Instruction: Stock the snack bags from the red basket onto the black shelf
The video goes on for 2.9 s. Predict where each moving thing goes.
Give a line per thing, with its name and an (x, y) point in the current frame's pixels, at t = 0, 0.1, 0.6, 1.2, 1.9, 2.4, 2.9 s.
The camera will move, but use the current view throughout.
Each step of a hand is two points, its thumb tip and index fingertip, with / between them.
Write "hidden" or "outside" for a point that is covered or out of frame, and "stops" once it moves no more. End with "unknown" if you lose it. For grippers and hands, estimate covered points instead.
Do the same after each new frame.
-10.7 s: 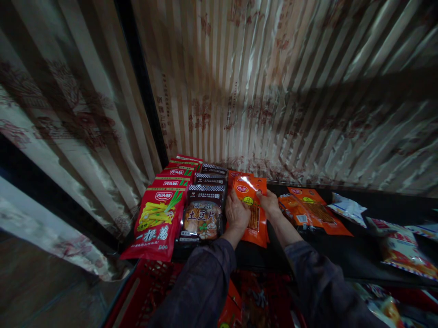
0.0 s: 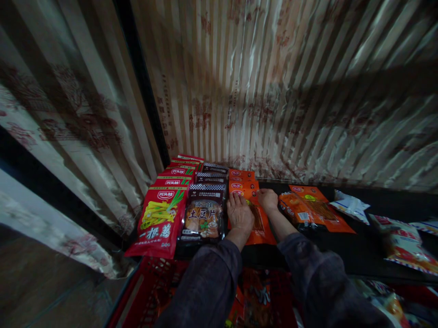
left hand: (244, 205)/(241, 197) (245, 206)/(240, 197) (246, 207)/(241, 196) (247, 207)/(240, 197) (254, 208)/(242, 196) stops
right hand: (257, 191)/(255, 195) (256, 191)/(255, 193) (254, 193)/(258, 188) (255, 193)/(258, 190) (255, 194)/(247, 190) (256, 200)/(253, 195) (257, 204)/(252, 196)

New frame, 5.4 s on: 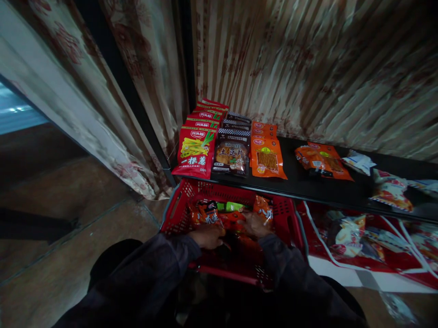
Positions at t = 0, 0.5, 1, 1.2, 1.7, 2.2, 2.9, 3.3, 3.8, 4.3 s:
orange snack bag: (234, 221) (242, 229) (233, 215) (230, 212) (239, 223) (246, 218) (245, 223) (248, 222) (251, 218) (250, 216)
left hand: (221, 243)/(223, 237) (229, 228)/(228, 233) (226, 207)/(225, 213) (231, 207)/(228, 211) (233, 207)/(230, 209) (234, 213)/(237, 208) (237, 215)/(234, 216) stops
right hand: (241, 222)/(240, 222) (248, 226)/(246, 226) (251, 222)/(251, 210) (251, 221)/(255, 202) (252, 226)/(246, 220) (259, 221)/(254, 216) (259, 219)/(254, 215) (261, 215)/(256, 212) (266, 211)/(261, 209) (263, 216)/(258, 210)

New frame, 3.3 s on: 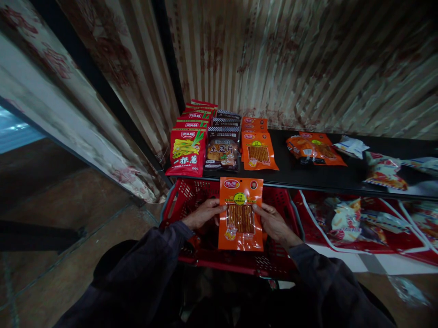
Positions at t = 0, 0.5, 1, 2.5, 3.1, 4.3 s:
orange snack bag: (241, 214) (243, 210) (242, 208) (244, 204) (242, 205) (238, 193)
left hand: (230, 209)/(230, 210) (230, 209)/(232, 211) (229, 206)/(229, 210) (231, 212)/(231, 213) (231, 212)/(230, 214) (225, 201)/(228, 200)

